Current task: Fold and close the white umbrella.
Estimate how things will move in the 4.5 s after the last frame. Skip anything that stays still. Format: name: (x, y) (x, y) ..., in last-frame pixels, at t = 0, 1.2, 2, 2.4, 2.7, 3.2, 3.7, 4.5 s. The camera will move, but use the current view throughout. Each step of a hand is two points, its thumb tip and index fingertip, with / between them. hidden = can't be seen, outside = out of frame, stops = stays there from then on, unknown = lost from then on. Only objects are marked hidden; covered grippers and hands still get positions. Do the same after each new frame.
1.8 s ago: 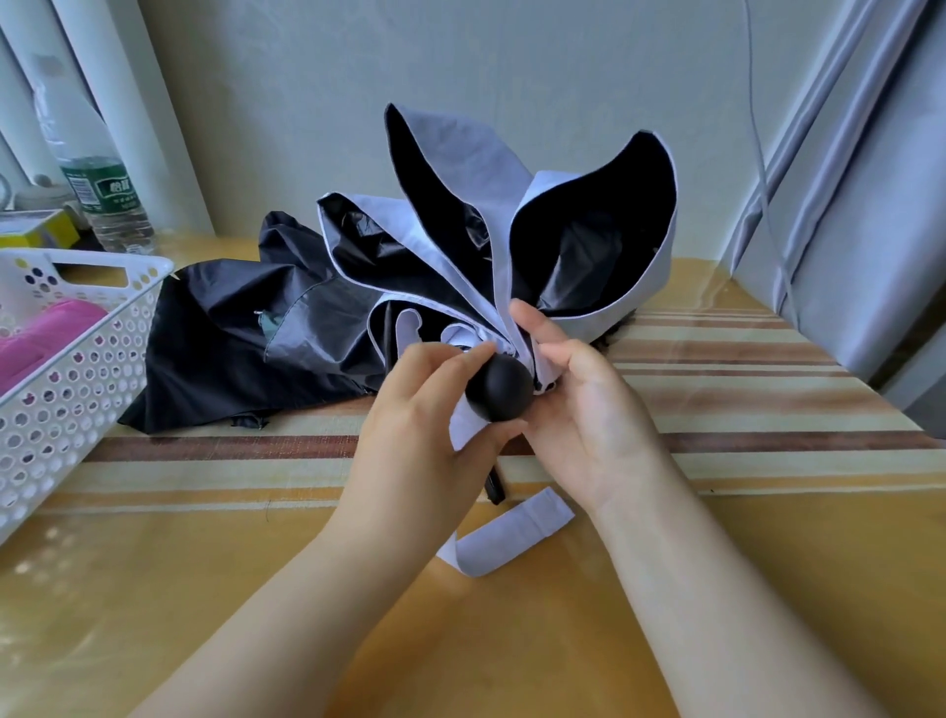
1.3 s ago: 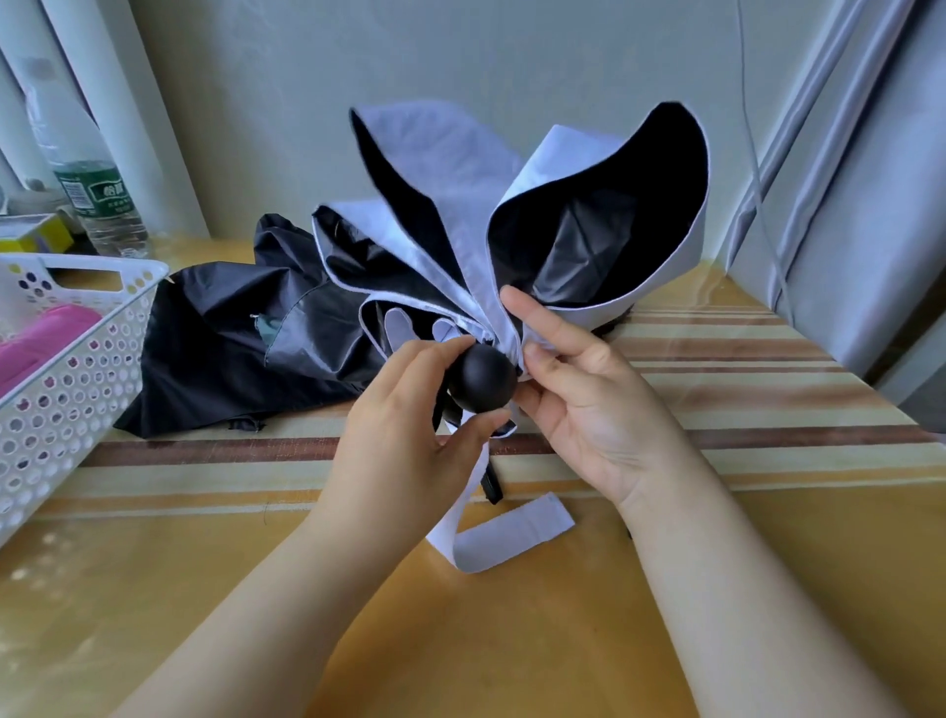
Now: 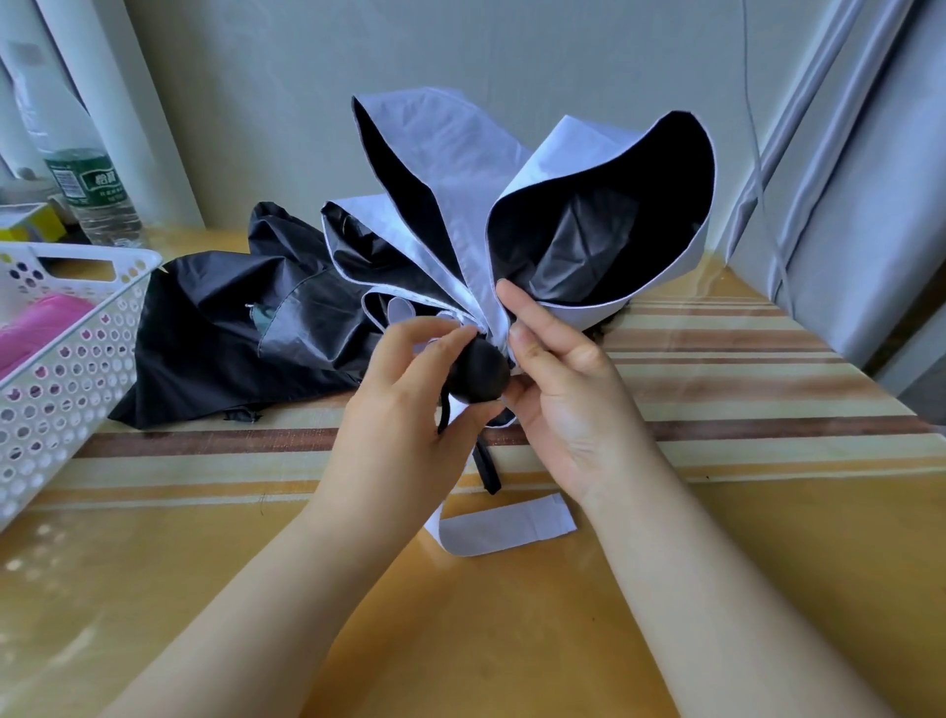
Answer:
white folding umbrella with black lining: (495, 274) (476, 299) (480, 301) (489, 303) (480, 310) (490, 313) (479, 318) (479, 321)
left hand: (496, 396)/(465, 335) (474, 375)/(465, 343) (486, 370)/(460, 348) (487, 399)/(478, 357) (462, 372)/(454, 338) (525, 379)/(487, 312) (483, 375)/(456, 366) (469, 388)/(451, 346)
right hand: (500, 330)/(485, 287) (501, 360)/(483, 347) (496, 368)/(487, 369) (486, 376)/(495, 371) (507, 395)/(488, 312) (526, 370)/(499, 337) (515, 381)/(474, 342) (482, 378)/(458, 340)

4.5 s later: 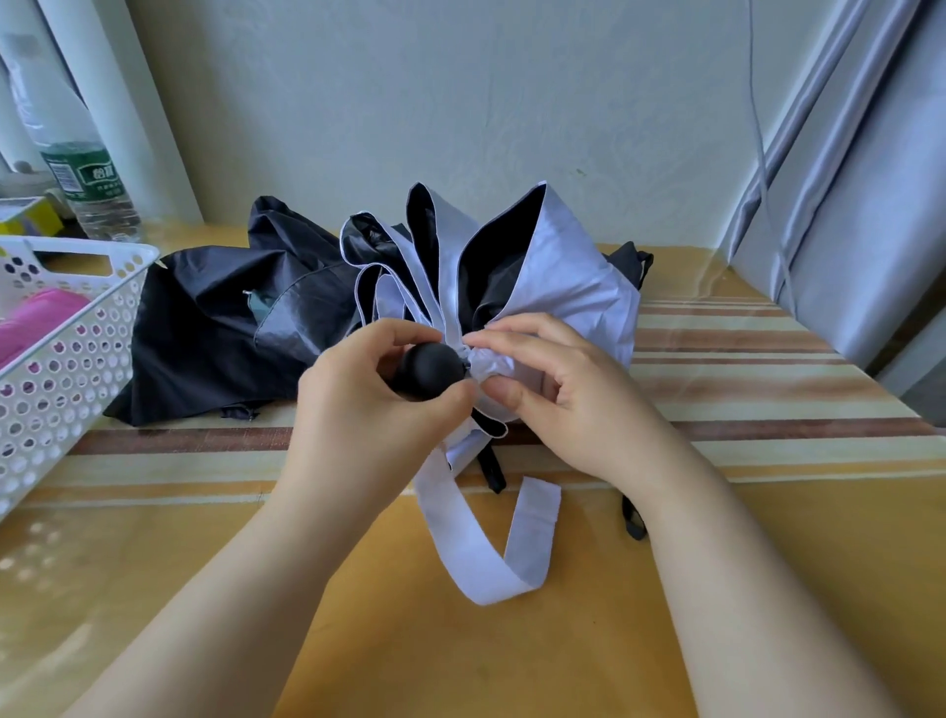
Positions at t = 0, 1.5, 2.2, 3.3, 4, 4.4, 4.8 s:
white folding umbrella with black lining: (480, 318) (478, 318) (473, 322) (366, 405) (390, 410) (394, 416) (396, 427)
left hand: (470, 387)/(452, 343) (469, 384)/(448, 351) (469, 376)/(451, 331) (379, 267)/(374, 214) (442, 263)/(436, 227) (402, 270)/(416, 235) (393, 255)/(425, 240)
right hand: (483, 376)/(459, 338) (476, 357)/(466, 341) (478, 382)/(476, 331) (401, 395)/(390, 306) (437, 389)/(389, 349) (427, 409)/(441, 278) (440, 405)/(430, 266)

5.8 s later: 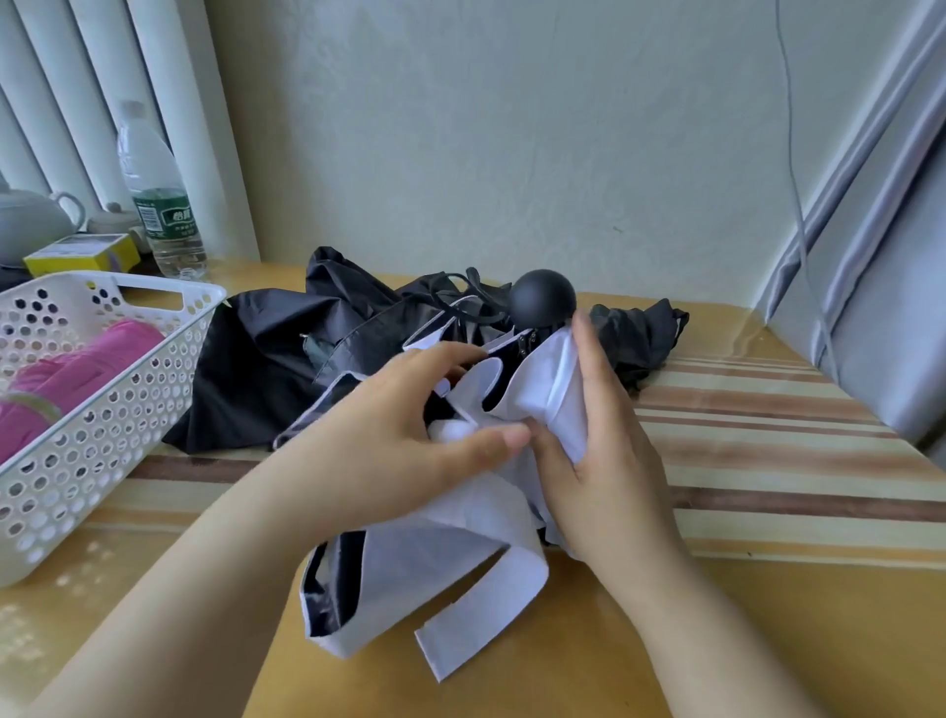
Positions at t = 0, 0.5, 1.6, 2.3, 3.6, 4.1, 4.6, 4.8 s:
white folding umbrella with black lining: (473, 452) (478, 424) (462, 435) (483, 443) (463, 440) (455, 439) (476, 442) (486, 443)
left hand: (533, 428)/(505, 358) (449, 339)/(418, 383) (479, 373)/(474, 383) (511, 386)/(523, 383) (425, 341)/(454, 345) (536, 403)/(524, 360) (512, 403)/(495, 365) (513, 392)/(525, 367)
right hand: (522, 423)/(579, 323) (531, 407)/(610, 314) (494, 452)/(543, 332) (522, 398)/(534, 331) (497, 425)/(559, 322) (467, 440)/(554, 318) (479, 433)/(567, 317) (483, 432)/(572, 314)

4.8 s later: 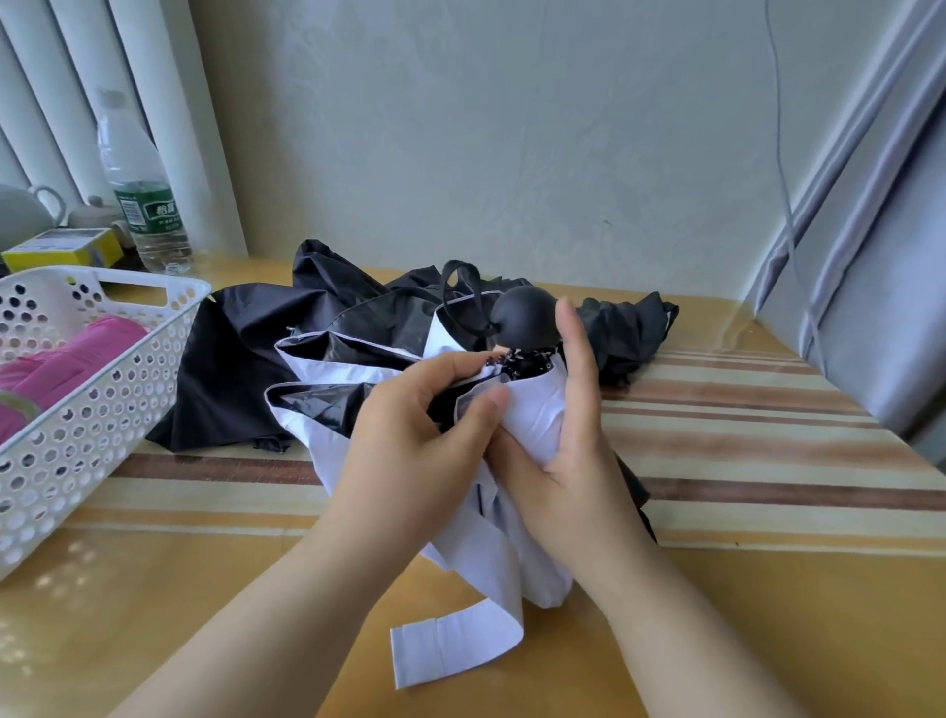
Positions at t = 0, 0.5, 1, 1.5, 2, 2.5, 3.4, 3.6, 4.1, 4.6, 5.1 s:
white folding umbrella with black lining: (473, 437) (474, 440) (480, 447) (482, 460) (484, 467) (461, 387) (396, 379) (393, 388) (399, 409) (400, 417) (404, 435)
left hand: (500, 386)/(512, 360) (497, 375)/(501, 389) (496, 390)/(475, 351) (511, 394)/(492, 355) (532, 414)/(534, 301) (502, 430)/(508, 330) (305, 522)/(333, 481) (331, 530)/(345, 467) (365, 581)/(345, 503) (350, 613)/(361, 514) (337, 571)/(354, 526)
right hand: (471, 425)/(558, 306) (465, 415)/(550, 302) (489, 409)/(564, 306) (488, 411)/(545, 330) (459, 462)/(534, 322) (467, 439)/(476, 396) (515, 481)/(536, 382) (506, 474)/(513, 385) (367, 541)/(312, 502) (369, 542)/(342, 538) (449, 513)/(367, 462)

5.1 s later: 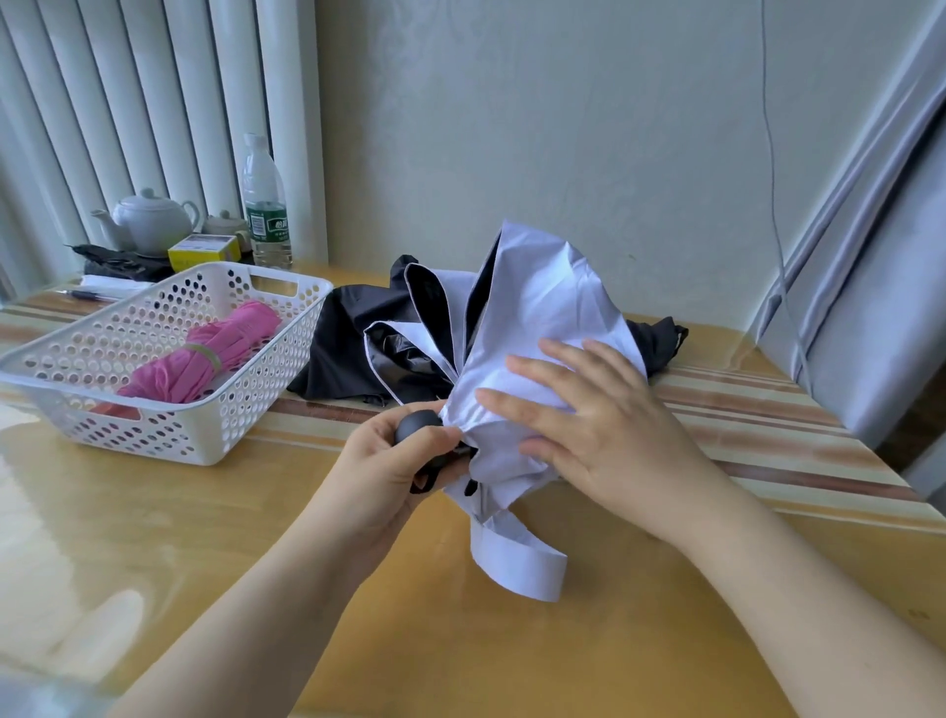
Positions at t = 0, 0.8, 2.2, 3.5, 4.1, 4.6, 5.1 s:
white folding umbrella with black lining: (510, 370) (507, 422) (502, 418) (514, 352) (512, 356) (507, 337) (458, 309)
left hand: (471, 441)/(478, 420) (469, 437)/(481, 428) (484, 445)/(469, 443) (529, 393)/(520, 381) (493, 366)/(544, 393) (503, 357)/(520, 353) (443, 330)/(454, 321)
right hand: (531, 421)/(487, 385) (514, 459)/(501, 412) (513, 440)/(515, 385) (548, 398)/(574, 421) (569, 385)/(570, 408) (520, 394)/(592, 362) (570, 332)/(561, 342)

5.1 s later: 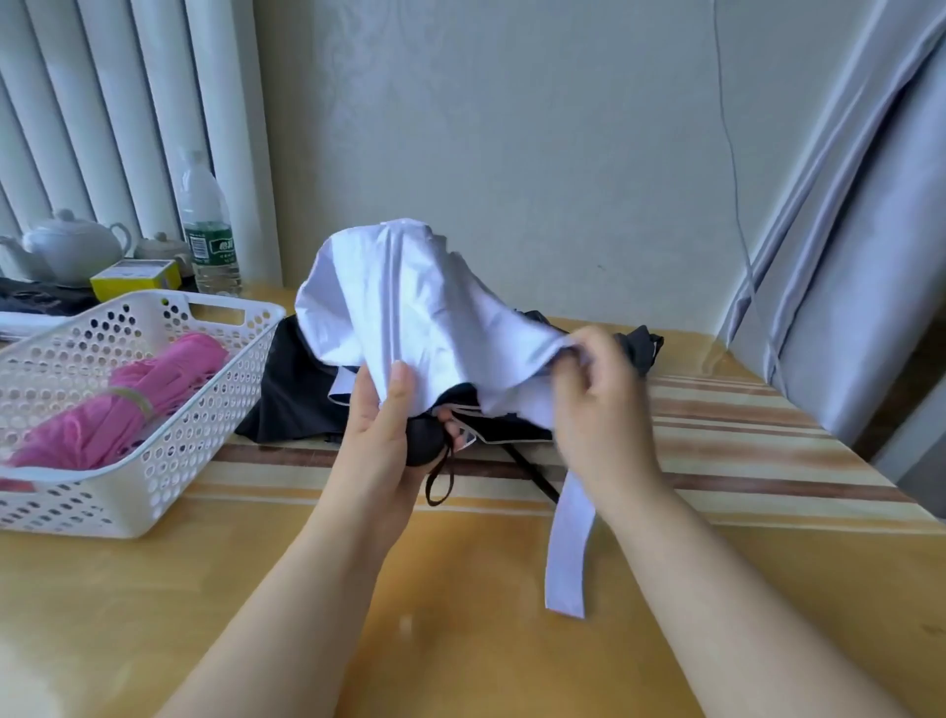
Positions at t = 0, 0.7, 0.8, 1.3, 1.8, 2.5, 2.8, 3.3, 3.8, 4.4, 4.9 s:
white folding umbrella with black lining: (429, 333) (436, 345) (438, 352) (443, 366) (446, 371) (430, 335) (433, 337) (453, 356) (452, 353) (464, 358) (477, 352)
left hand: (413, 358)/(425, 347) (419, 372)/(426, 355) (421, 375)/(430, 365) (418, 386)/(429, 388) (415, 385)/(425, 373) (395, 373)/(391, 334) (400, 377)/(389, 327) (397, 377)/(393, 341) (408, 380)/(404, 345) (399, 381)/(409, 349) (415, 380)/(414, 347)
right hand: (556, 351)/(547, 364) (547, 392)/(552, 391) (509, 414)/(531, 421) (598, 421)/(603, 412) (579, 363)/(582, 355) (601, 339)/(546, 356) (649, 327)/(579, 346) (598, 365)/(604, 385) (597, 402)/(601, 424) (621, 392)/(615, 351) (647, 390)/(632, 359)

